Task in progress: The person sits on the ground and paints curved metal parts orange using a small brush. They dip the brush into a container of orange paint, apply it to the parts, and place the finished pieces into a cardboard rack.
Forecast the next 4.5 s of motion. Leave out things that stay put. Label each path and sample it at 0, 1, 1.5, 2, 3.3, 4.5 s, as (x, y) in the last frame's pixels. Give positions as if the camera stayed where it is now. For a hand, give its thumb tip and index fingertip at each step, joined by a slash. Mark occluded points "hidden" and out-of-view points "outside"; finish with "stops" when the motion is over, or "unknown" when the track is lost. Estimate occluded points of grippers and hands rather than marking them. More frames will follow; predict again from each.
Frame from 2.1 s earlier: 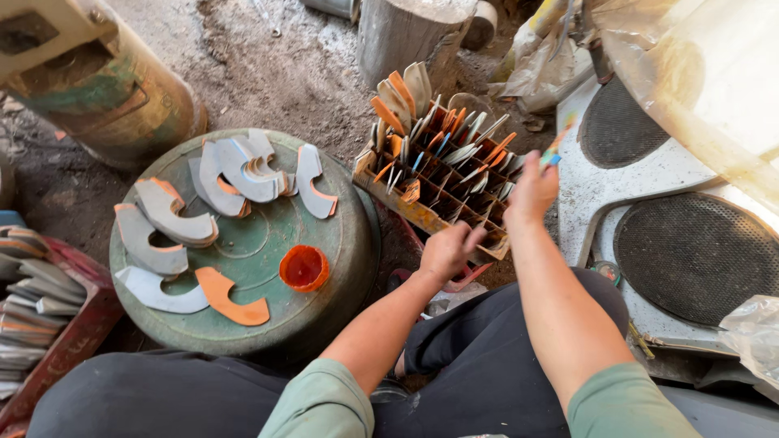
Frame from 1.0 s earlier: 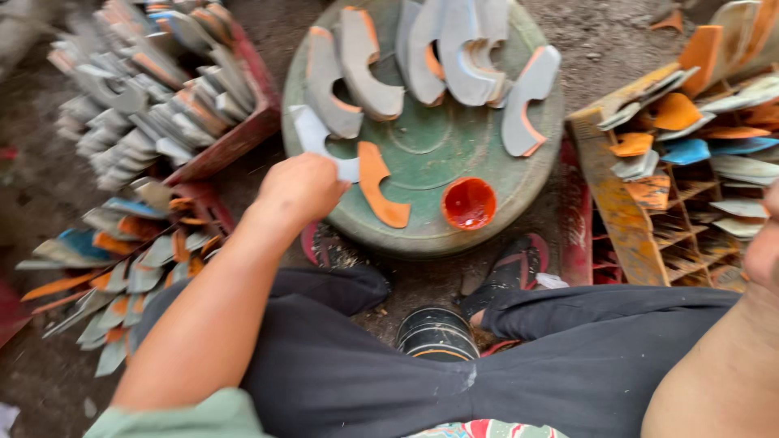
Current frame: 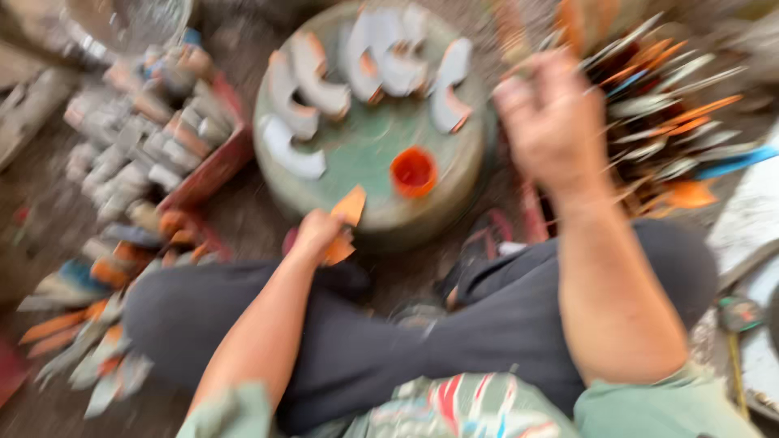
orange curved flat piece: (342, 224) (269, 163) (284, 170) (256, 176) stops
paint-stained toothbrush: (516, 55) (439, 174) (417, 181) (430, 186) (437, 183) (437, 180)
left hand: (346, 208)/(347, 217) (244, 144)/(281, 112) (287, 156)/(304, 133) (231, 139)/(292, 125) (227, 139)/(282, 115) (234, 139)/(283, 118)
right hand: (500, 91)/(510, 85) (452, 178)/(459, 169) (425, 181)/(434, 179) (446, 190)/(461, 184) (456, 184)/(464, 192) (460, 181)/(460, 180)

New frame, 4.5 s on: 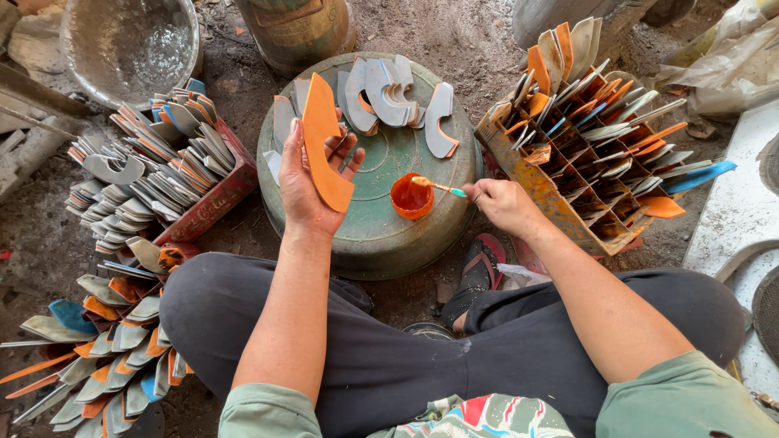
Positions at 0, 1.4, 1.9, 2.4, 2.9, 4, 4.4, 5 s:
orange curved flat piece: (316, 146) (309, 151) (311, 152) (313, 154) (337, 167) (354, 176) stops
paint-stained toothbrush: (449, 190) (442, 186) (441, 180) (440, 187) (446, 175) (410, 166) (408, 163) (402, 168)
left hand: (290, 126)/(331, 114) (283, 132)/(321, 118) (286, 135)/(323, 120) (290, 134)/(323, 120) (311, 146)/(349, 137) (333, 154)/(364, 146) (332, 153)/(367, 150) (334, 154)/(371, 151)
right hand: (470, 191)/(469, 191) (460, 190)/(460, 190) (458, 188)/(460, 192) (462, 189)/(459, 204) (459, 184)/(445, 187) (424, 183)/(430, 177) (423, 179)/(427, 174) (416, 183)/(422, 178)

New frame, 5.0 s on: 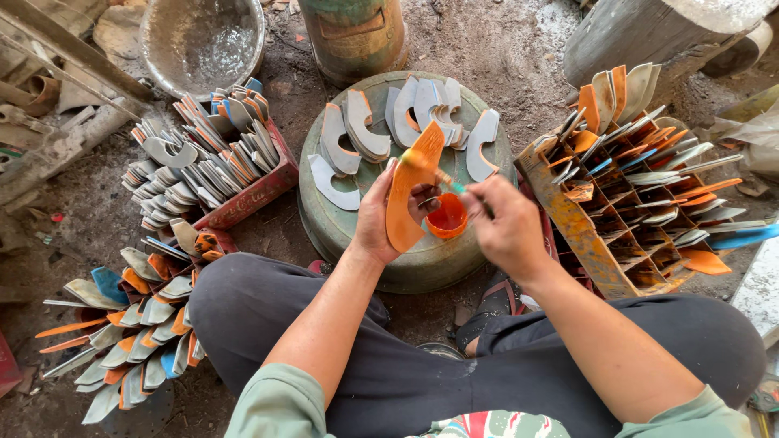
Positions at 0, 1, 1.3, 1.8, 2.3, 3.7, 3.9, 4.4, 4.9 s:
orange curved flat piece: (403, 185) (389, 174) (394, 180) (381, 172) (388, 174) (386, 169) (392, 173) (366, 162) (366, 160)
paint-stained toothbrush: (452, 183) (438, 203) (479, 157) (435, 230) (435, 237) (436, 238) (436, 196) (439, 213) (430, 219)
left hand: (387, 161)/(422, 163) (370, 151)/(400, 149) (379, 154)/(413, 157) (365, 146)/(403, 145) (373, 148)/(413, 148) (369, 143)/(415, 136) (374, 144)/(420, 136) (342, 141)/(396, 131) (341, 141)/(392, 133)
right hand: (463, 198)/(469, 194) (458, 212)/(463, 206) (488, 176)/(495, 174) (456, 234)/(458, 226) (457, 239)/(458, 232) (457, 240)/(458, 232) (454, 215)/(455, 205) (457, 225)/(457, 217) (451, 229)/(452, 223)

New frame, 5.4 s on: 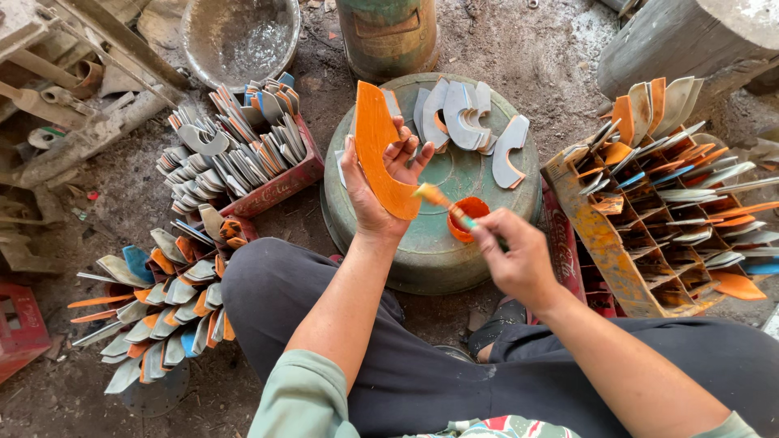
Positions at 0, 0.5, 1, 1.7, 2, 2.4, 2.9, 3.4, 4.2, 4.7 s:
orange curved flat piece: (374, 153) (380, 157) (370, 155) (415, 161) (454, 167) (477, 186) (487, 209) (489, 219) (414, 140) (411, 139)
paint-stained toothbrush: (461, 217) (462, 203) (449, 232) (502, 177) (487, 180) (506, 179) (516, 194) (521, 186) (486, 219) (491, 218)
left hand: (349, 139)/(392, 122) (358, 141)/(404, 126) (343, 139)/(389, 122) (392, 149)/(420, 134) (441, 172)/(457, 155) (439, 170)/(458, 159) (431, 177)/(486, 164) (447, 231)/(492, 187) (391, 151)/(411, 126) (387, 149)/(408, 126)
right hand: (475, 229)/(476, 227) (474, 222)/(477, 221) (469, 240)/(472, 234) (470, 229)/(503, 170) (457, 222)/(465, 190) (488, 216)/(478, 200) (510, 219)/(489, 216) (511, 214)/(496, 216) (493, 221)/(503, 221) (509, 215)/(516, 215)

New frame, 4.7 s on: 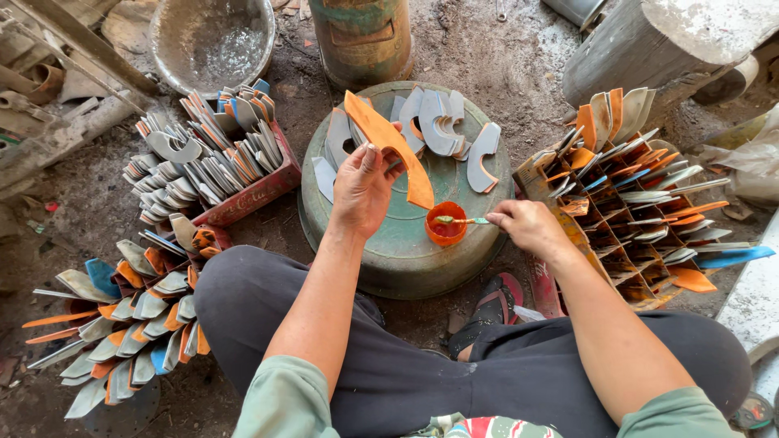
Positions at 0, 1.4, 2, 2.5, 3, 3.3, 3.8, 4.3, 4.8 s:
orange curved flat piece: (394, 142) (405, 139) (409, 145) (404, 152) (412, 168) (412, 167) (428, 180) (441, 200) (439, 202)
paint-stained toothbrush: (472, 220) (492, 225) (492, 222) (484, 217) (508, 201) (515, 202) (491, 200) (484, 188) (496, 187)
left hand: (371, 151)/(391, 130) (370, 141)/(408, 125) (376, 144)/(410, 128) (371, 149)/(409, 136) (376, 163)/(417, 151) (381, 165)/(413, 148) (397, 169)/(430, 153) (412, 182)/(442, 175) (412, 180)/(448, 177)
right hand: (488, 217)/(495, 217) (509, 232)/(508, 234) (505, 230)/(497, 240) (500, 229)/(496, 236) (526, 205)/(509, 217) (536, 205)/(514, 220) (508, 215)/(493, 216) (503, 201)/(500, 196) (518, 195)/(517, 189)

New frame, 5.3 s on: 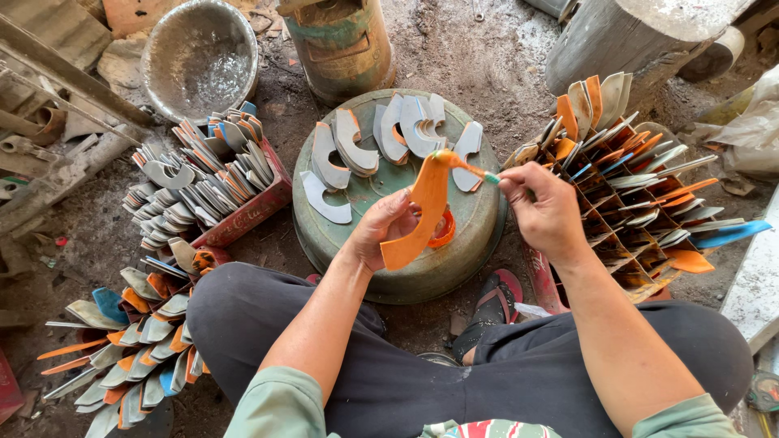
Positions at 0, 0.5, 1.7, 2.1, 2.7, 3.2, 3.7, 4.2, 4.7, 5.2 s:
orange curved flat piece: (430, 213) (433, 216) (427, 207) (432, 211) (416, 195) (384, 165) (370, 164) (387, 150) (402, 145) (423, 166)
paint-stained toothbrush: (482, 174) (470, 189) (473, 201) (496, 182) (453, 240) (463, 221) (456, 228) (474, 222) (492, 220) (463, 196)
left hand: (403, 194)/(432, 186) (411, 199)/(439, 184) (400, 190)/(433, 167) (406, 194)/(442, 182) (386, 179)/(415, 167) (377, 165)/(381, 134) (385, 182)/(365, 139) (400, 173)/(378, 129) (408, 180)/(388, 133) (430, 194)/(411, 149)
right hand: (498, 187)/(499, 183) (489, 197)/(488, 193) (493, 205)/(492, 197) (516, 189)/(514, 184) (476, 239)/(475, 232) (474, 226)/(484, 224) (466, 230)/(478, 228) (485, 225)/(493, 226) (506, 217)/(498, 235) (483, 213)/(473, 221)

